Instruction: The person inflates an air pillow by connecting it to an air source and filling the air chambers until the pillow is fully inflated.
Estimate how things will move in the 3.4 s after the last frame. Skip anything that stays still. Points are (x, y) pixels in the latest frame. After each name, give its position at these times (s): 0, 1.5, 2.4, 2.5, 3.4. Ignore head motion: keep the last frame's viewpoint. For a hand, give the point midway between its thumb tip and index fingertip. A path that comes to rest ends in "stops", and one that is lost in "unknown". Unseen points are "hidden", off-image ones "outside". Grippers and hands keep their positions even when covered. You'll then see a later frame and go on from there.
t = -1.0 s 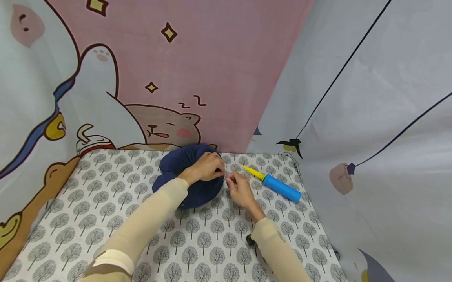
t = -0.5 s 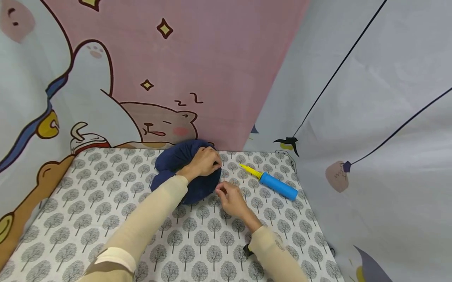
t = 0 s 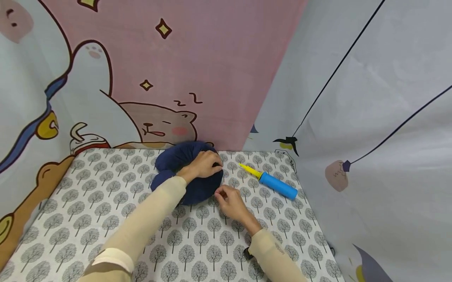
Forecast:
navy blue neck pillow: (188, 172) (194, 175) (200, 178) (200, 178) (198, 184)
left hand: (228, 167) (174, 161) (181, 159) (183, 160) (175, 182)
right hand: (220, 195) (224, 183) (232, 185) (231, 185) (234, 177)

